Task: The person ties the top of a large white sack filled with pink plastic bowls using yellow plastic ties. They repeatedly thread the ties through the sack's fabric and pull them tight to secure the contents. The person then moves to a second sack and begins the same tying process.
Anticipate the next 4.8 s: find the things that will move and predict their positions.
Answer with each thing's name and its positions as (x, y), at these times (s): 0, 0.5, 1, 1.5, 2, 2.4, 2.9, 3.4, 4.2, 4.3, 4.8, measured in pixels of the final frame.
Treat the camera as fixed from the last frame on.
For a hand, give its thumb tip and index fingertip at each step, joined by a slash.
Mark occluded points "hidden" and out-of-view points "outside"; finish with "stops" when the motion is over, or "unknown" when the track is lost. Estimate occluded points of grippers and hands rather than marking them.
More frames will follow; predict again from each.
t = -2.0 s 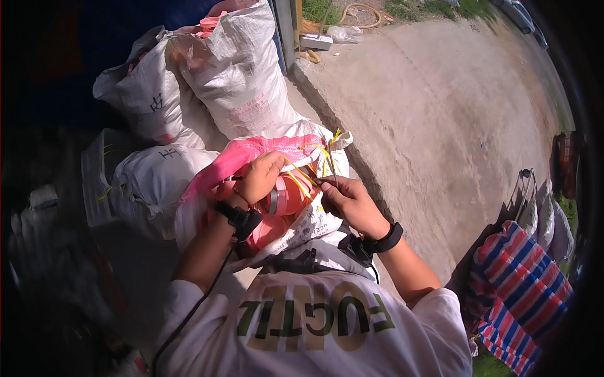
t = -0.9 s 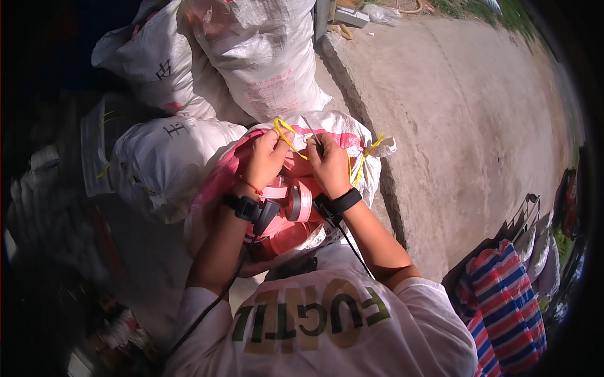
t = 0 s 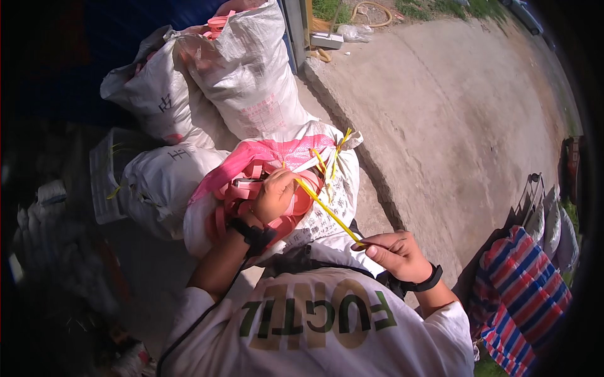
yellow plastic tie strip: (327, 210) (299, 177) (311, 184) (304, 165) (268, 167) (276, 166) (275, 179) (265, 158) (280, 210) (276, 220) (274, 237)
long metal sack needle: (362, 245) (317, 153) (326, 201) (362, 190) (330, 173) (307, 162) (303, 167) (290, 131) (337, 226) (319, 205) (306, 191)
left hand: (293, 184)/(298, 181) (290, 189)/(293, 195) (297, 190)/(302, 179) (283, 152)/(285, 157) (259, 155)/(269, 159) (256, 148)/(270, 156) (278, 154)/(269, 141) (278, 160)/(269, 136) (247, 157)/(259, 192) (240, 179)/(253, 210) (250, 207)/(264, 237)
right hand: (367, 252)/(357, 249) (316, 161)/(316, 170) (325, 211)/(325, 209) (360, 193)/(360, 182) (283, 179)/(281, 170) (301, 178)/(305, 176) (312, 182)/(313, 176) (282, 136)/(281, 132) (331, 231)/(339, 238) (325, 211)/(316, 209) (306, 229)/(296, 222)

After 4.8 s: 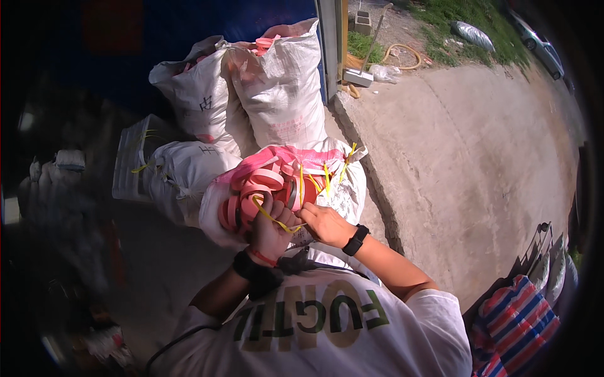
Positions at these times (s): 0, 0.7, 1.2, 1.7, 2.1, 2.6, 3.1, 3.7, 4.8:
white woven sack with pink stripe: (285, 193) (282, 198) (284, 196) (289, 196) (292, 193) (300, 197) (301, 195) (301, 192) (294, 166)
yellow plastic tie strip: (278, 222) (285, 205) (297, 212) (315, 205) (313, 199) (301, 197) (296, 193) (328, 202) (310, 182)
long metal sack needle: (314, 191) (304, 181) (318, 173) (305, 211) (294, 243) (290, 236) (288, 213) (322, 181) (330, 152)
left hand: (265, 190)/(270, 218) (273, 183)/(270, 171) (271, 204)/(273, 177) (265, 171)/(264, 166) (262, 155)/(259, 168) (287, 209)/(276, 200) (294, 201)/(280, 199) (316, 203)/(307, 192) (308, 171)/(302, 169)
right hand: (308, 224)/(300, 215) (306, 189)/(319, 191) (313, 183)/(322, 180) (288, 252)/(294, 242) (288, 240)/(293, 247) (282, 232)/(289, 242) (286, 219)/(286, 222) (325, 186)/(328, 188) (319, 157)/(316, 164)

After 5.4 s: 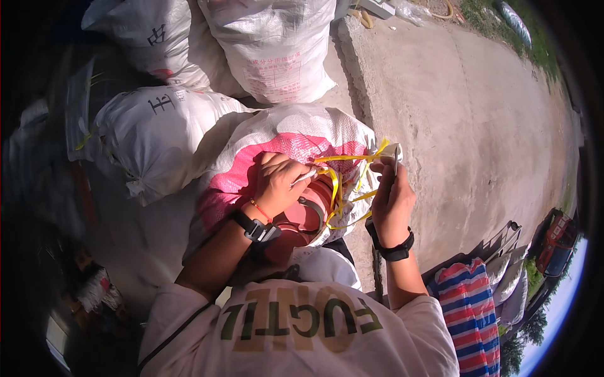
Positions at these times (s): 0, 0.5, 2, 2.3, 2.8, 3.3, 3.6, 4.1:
yellow plastic tie strip: (338, 193) (355, 254) (347, 245) (347, 245) (347, 245) (347, 183) (362, 223) (375, 307)
long metal sack needle: (395, 160) (389, 228) (311, 247) (302, 245) (266, 220) (274, 248) (266, 253) (276, 263)
left hand: (310, 175)/(304, 175) (306, 171)/(301, 165) (318, 254)/(307, 247) (304, 221)/(298, 222) (251, 189)/(257, 198) (282, 215)/(283, 229) (283, 220)/(283, 232) (307, 241)/(301, 250)
right hand: (386, 169)/(386, 160) (366, 237)/(354, 237) (317, 247)/(320, 247) (312, 250)/(316, 247) (311, 250)/(312, 219) (351, 208)/(363, 198) (390, 260)/(374, 255) (394, 371)/outside

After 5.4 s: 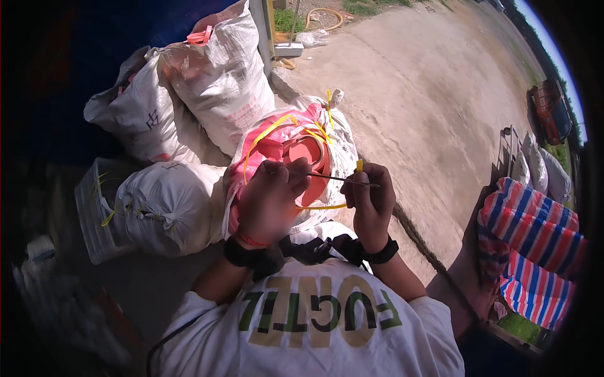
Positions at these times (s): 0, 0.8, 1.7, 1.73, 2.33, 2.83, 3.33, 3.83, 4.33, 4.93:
yellow plastic tie strip: (316, 206) (339, 203) (331, 206) (331, 206) (373, 192) (325, 213) (321, 198) (315, 197) (316, 197) (306, 177)
long metal sack needle: (340, 179) (323, 184) (328, 189) (328, 189) (325, 203) (333, 203) (342, 190) (320, 178) (321, 168) (295, 162)
left hand: (275, 168)/(280, 164) (315, 216)/(318, 208) (315, 214)/(314, 206) (315, 214)/(314, 207) (304, 212)/(308, 203) (324, 196)/(325, 186) (325, 185)/(313, 185) (308, 172)/(309, 182) (311, 169)/(308, 185) (289, 153)/(285, 158)
right hand: (361, 177)/(356, 173) (360, 175)/(359, 172) (345, 175)/(351, 177) (345, 175)/(350, 176) (451, 160)/(440, 157) (349, 211)/(347, 207) (361, 201)/(360, 200) (330, 188)/(333, 187) (335, 168)/(339, 173) (311, 173)/(309, 165)

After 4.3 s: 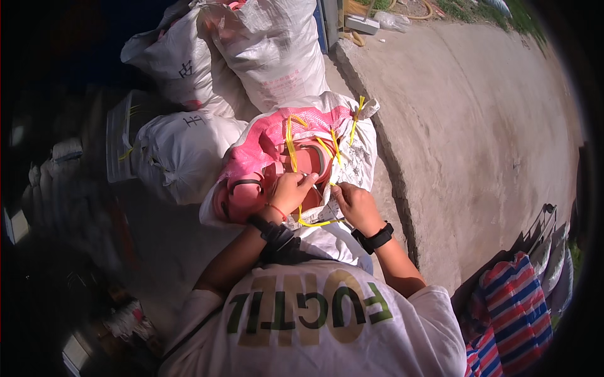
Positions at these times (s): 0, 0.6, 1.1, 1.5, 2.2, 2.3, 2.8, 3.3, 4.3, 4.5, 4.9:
white woven sack with pink stripe: (293, 165) (286, 167) (283, 166) (283, 166) (283, 166) (283, 166) (281, 166) (290, 161) (279, 159) (282, 160) (270, 165)
yellow plastic tie strip: (300, 212) (293, 192) (322, 151) (297, 161) (314, 172) (316, 168) (300, 143) (297, 139) (298, 141) (296, 142) (269, 150)
long metal sack needle: (321, 183) (292, 169) (356, 125) (359, 71) hidden hidden hidden hidden (283, 153) (282, 150) (219, 105)
left hand: (312, 178)/(305, 191) (288, 158)/(283, 161) (265, 157)/(255, 132) (278, 162)/(273, 141) (277, 154)/(271, 130) (273, 148)/(265, 122) (275, 147)/(275, 143) (275, 120)/(280, 126) (277, 142)/(282, 153) (273, 131)/(277, 144) (210, 95)/(211, 105)
right hand: (334, 190)/(339, 194) (304, 187)/(306, 177) (341, 148)/(338, 142) (360, 101)/(349, 94) (325, 193)/(322, 198) (320, 183)/(316, 182) (295, 156)/(295, 151) (292, 156)/(291, 152) (289, 155)/(291, 154) (287, 160)/(289, 155) (298, 146)/(298, 125)

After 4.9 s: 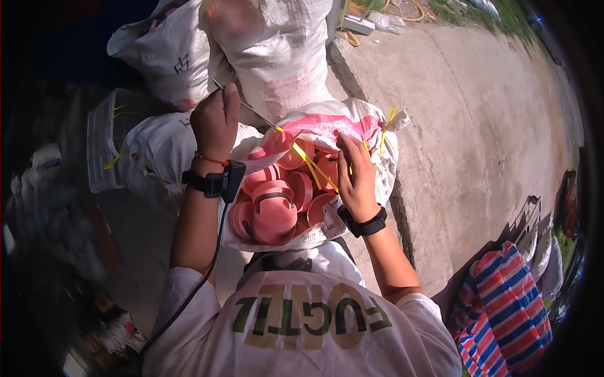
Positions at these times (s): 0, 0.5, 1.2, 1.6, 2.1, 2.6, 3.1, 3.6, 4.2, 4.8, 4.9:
white woven sack with pink stripe: (307, 176) (318, 174) (323, 180) (325, 194) (331, 197) (342, 190) (342, 177) (333, 177) (325, 186) (334, 164) (337, 161)
yellow plastic tie strip: (307, 160) (351, 167) (347, 174) (344, 191) (328, 217) (319, 203) (320, 220) (311, 217) (306, 204) (313, 204) (315, 199)
long metal sack needle: (245, 106) (304, 99) (288, 118) (287, 171) (381, 203) hidden hidden hidden hidden hidden hidden
left hand: (237, 92)/(234, 104) (294, 183)/(293, 163) (293, 177)/(298, 169) (296, 224)/(303, 223) (321, 185)/(339, 179) (335, 175)/(343, 169) (327, 163)/(342, 135) (330, 166)/(346, 139) (329, 171)/(345, 143) (323, 175)/(342, 143) (321, 173)/(341, 145)
right hand: (338, 156)/(339, 133) (290, 125)/(286, 128) (298, 152)/(283, 154) (304, 210)/(292, 211) (363, 218)/(347, 222) (314, 248)/(310, 235) (334, 186)/(347, 164) (339, 179)/(336, 180) (334, 193)/(329, 194) (351, 167)/(344, 182) (346, 169)/(340, 183)

